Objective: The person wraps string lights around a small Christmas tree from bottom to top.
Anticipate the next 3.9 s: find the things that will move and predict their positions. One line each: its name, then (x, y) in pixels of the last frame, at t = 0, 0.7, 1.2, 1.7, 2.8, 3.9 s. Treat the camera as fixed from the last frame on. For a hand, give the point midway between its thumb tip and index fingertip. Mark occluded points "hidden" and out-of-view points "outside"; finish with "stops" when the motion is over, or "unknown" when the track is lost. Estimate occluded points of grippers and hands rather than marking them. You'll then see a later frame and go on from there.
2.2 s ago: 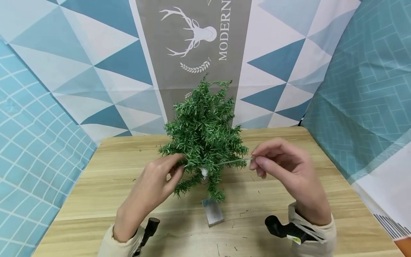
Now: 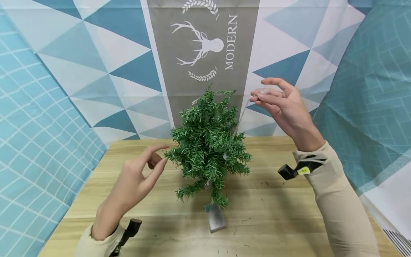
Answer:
string lights with clear bulbs: (254, 99) (233, 86) (213, 83) (199, 87) (192, 88) (208, 93)
left hand: (163, 155) (175, 101) (201, 91) (201, 88) (188, 86) (202, 98)
right hand: (258, 86) (229, 82) (207, 81) (200, 83) (205, 95) (202, 91)

